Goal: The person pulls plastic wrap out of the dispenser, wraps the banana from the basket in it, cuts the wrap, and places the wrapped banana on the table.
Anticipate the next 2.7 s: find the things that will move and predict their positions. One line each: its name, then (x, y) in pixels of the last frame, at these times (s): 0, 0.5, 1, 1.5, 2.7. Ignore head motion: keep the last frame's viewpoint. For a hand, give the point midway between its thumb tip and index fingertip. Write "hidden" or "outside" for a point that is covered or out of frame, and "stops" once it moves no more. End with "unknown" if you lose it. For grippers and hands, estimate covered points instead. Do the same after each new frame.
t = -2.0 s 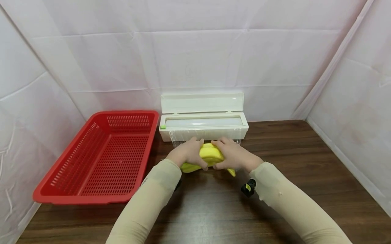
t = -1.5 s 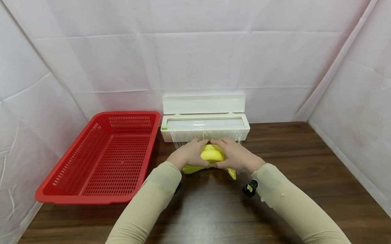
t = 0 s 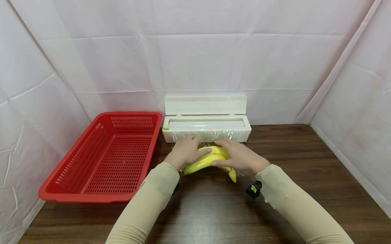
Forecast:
left hand: (208, 143) (201, 142) (196, 142) (188, 138) (173, 128)
right hand: (214, 151) (219, 146) (227, 142) (232, 140) (243, 129)

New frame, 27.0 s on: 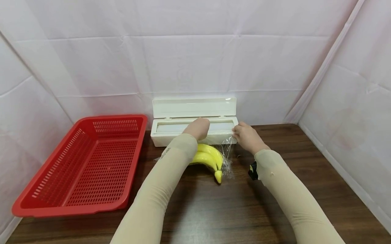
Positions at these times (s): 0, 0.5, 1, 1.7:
left hand: (204, 131) (205, 132) (207, 132) (213, 133)

